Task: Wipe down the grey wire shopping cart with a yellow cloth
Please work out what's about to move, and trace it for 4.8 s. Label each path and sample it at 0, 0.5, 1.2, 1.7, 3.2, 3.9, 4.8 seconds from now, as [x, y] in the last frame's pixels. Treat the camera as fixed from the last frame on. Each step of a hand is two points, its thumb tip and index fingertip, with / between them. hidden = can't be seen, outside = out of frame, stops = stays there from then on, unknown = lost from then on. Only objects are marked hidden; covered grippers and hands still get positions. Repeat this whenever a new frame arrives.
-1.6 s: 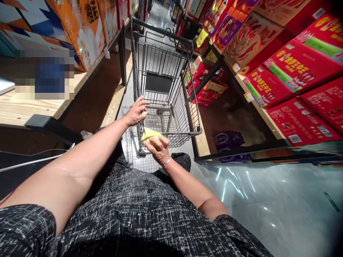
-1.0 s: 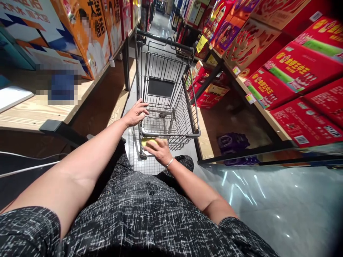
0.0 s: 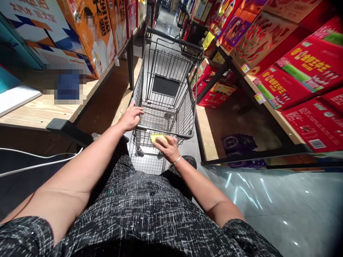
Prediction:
yellow cloth: [158, 139] [152, 143] [168, 131] [157, 148] [179, 104] [156, 129] [163, 118]
left hand: [138, 118]/[144, 116] [149, 128]/[151, 126] [141, 120]/[144, 118] [151, 130]/[152, 127] [155, 123]/[156, 129] [148, 117]/[142, 122] [142, 113]/[136, 116]
right hand: [159, 147]/[152, 143] [152, 151]/[145, 148] [167, 142]/[160, 136] [156, 154]/[151, 153] [183, 109]/[178, 102] [158, 135]/[153, 131] [166, 121]/[163, 118]

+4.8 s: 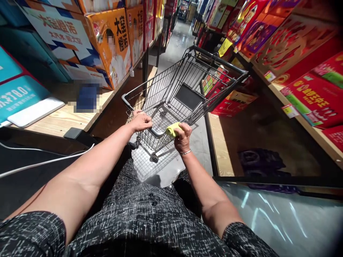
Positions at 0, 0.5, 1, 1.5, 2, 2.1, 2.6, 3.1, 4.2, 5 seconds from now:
grey wire shopping cart: [174, 100] [176, 100] [176, 97] [180, 96] [184, 98] [186, 99] [192, 99] [190, 100] [196, 104] [194, 107]
yellow cloth: [173, 129] [166, 141] [175, 120] [188, 110] [182, 108] [174, 109] [159, 115] [153, 126] [178, 115] [172, 130]
left hand: [152, 124]/[146, 126] [153, 124]/[147, 126] [164, 129]/[165, 127] [161, 131]/[162, 130] [155, 124]/[156, 124] [153, 121]/[154, 122] [152, 109]/[155, 109] [152, 108]/[156, 112] [152, 110]/[154, 109] [150, 108]/[152, 108]
right hand: [176, 133]/[173, 130] [170, 147]/[166, 141] [180, 127]/[175, 116] [191, 112]/[185, 107] [183, 110]/[180, 108] [174, 112]/[172, 110] [163, 119]/[157, 114] [157, 132]/[152, 130] [181, 120]/[177, 116] [177, 135]/[171, 133]

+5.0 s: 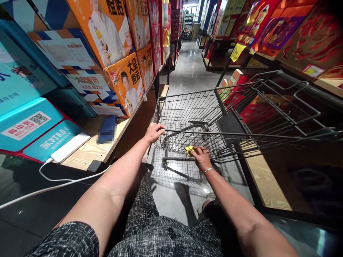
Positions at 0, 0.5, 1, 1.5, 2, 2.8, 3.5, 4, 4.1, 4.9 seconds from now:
grey wire shopping cart: [212, 125] [219, 131] [220, 131] [218, 130] [214, 130] [212, 133] [204, 128] [202, 128] [201, 127] [196, 135]
yellow cloth: [189, 150] [206, 142] [189, 151] [219, 137] [191, 153] [193, 161] [258, 157] [225, 153] [237, 167] [189, 166]
left hand: [163, 131]/[165, 130] [170, 128]/[172, 125] [189, 133]/[189, 130] [182, 122]/[180, 124] [198, 131]/[199, 127] [207, 138]/[209, 133] [199, 141]/[206, 134] [185, 137]/[196, 131] [183, 135]/[192, 129] [208, 141]/[212, 149]
right hand: [196, 156]/[188, 153] [210, 147]/[203, 144] [193, 155]/[188, 153] [218, 145]/[211, 139] [192, 159]/[187, 156] [190, 166]/[186, 163] [269, 170]/[255, 155] [229, 158]/[222, 154] [253, 178]/[238, 169] [185, 171]/[183, 173]

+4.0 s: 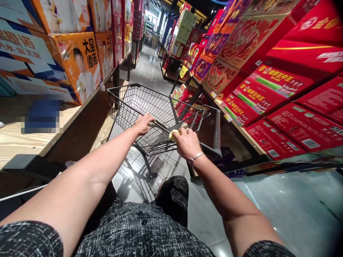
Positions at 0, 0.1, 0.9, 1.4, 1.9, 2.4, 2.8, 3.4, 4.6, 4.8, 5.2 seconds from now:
grey wire shopping cart: [160, 120] [159, 119] [155, 123] [152, 119] [146, 119] [143, 117] [145, 116] [141, 116] [149, 116] stops
yellow cloth: [173, 134] [179, 141] [149, 151] [179, 140] [180, 105] [164, 116] [194, 114] [138, 127] [206, 121] [173, 124] [150, 124]
left hand: [146, 127]/[155, 122] [144, 126]/[152, 121] [163, 127]/[166, 134] [150, 125]/[151, 131] [159, 131]/[155, 124] [145, 128]/[138, 113] [131, 122]/[129, 110] [132, 122]/[131, 111] unknown
right hand: [176, 137]/[172, 136] [186, 145]/[180, 143] [146, 155]/[144, 158] [189, 149]/[182, 135] [184, 107]/[179, 100] [166, 116]/[161, 116] [195, 117]/[193, 113] [141, 126]/[142, 126] [208, 127]/[207, 117] [170, 136]/[166, 121] [153, 137]/[143, 123]

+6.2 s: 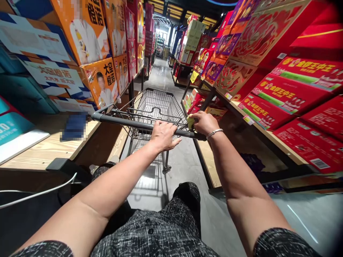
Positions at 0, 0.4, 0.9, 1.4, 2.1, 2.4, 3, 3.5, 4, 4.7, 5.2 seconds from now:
grey wire shopping cart: [156, 118] [153, 115] [152, 116] [152, 122] [159, 122] [164, 124] [169, 129] [167, 130] [169, 130] [179, 139] [176, 140]
yellow cloth: [191, 121] [187, 119] [184, 119] [177, 122] [172, 128] [164, 129] [156, 128] [190, 134] [191, 138] [177, 134] [167, 134]
left hand: [182, 139]/[175, 132] [181, 140]/[174, 131] [168, 127]/[163, 128] [153, 119]/[154, 124] [145, 119]/[150, 110] [139, 118]/[142, 106] [141, 107]/[139, 115] [159, 139]/[153, 136] [156, 131]/[152, 128] [146, 113]/[148, 112] [155, 118]/[146, 103]
right hand: [196, 123]/[190, 118] [192, 121]/[187, 117] [188, 121]/[182, 118] [181, 125]/[176, 122] [175, 132]/[171, 131] [166, 133]/[163, 134] [160, 134]/[154, 132] [193, 140]/[187, 137] [194, 143]/[190, 141] [179, 143]/[176, 133] [168, 135]/[166, 127]

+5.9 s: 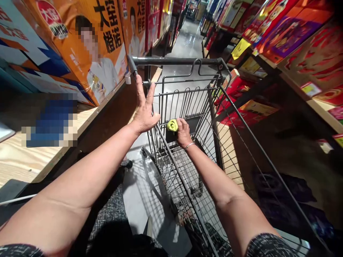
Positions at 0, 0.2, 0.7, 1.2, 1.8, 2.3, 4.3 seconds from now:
grey wire shopping cart: [201, 153] [198, 152] [198, 150] [198, 149] [195, 146] [196, 146] [201, 158]
yellow cloth: [173, 126] [168, 128] [170, 160] [184, 121] [175, 107] [203, 93] [167, 148]
left hand: [155, 114]/[155, 82] [157, 111]/[156, 78] [156, 114]/[163, 84] [156, 114]/[167, 85] [159, 116]/[168, 89] [156, 112]/[161, 81] [171, 120]/[179, 112]
right hand: [177, 133]/[175, 120] [170, 134]/[170, 121] [175, 161]/[166, 157] [186, 127]/[183, 119] [175, 115]/[171, 109] [205, 99]/[204, 91] [165, 153]/[163, 144]

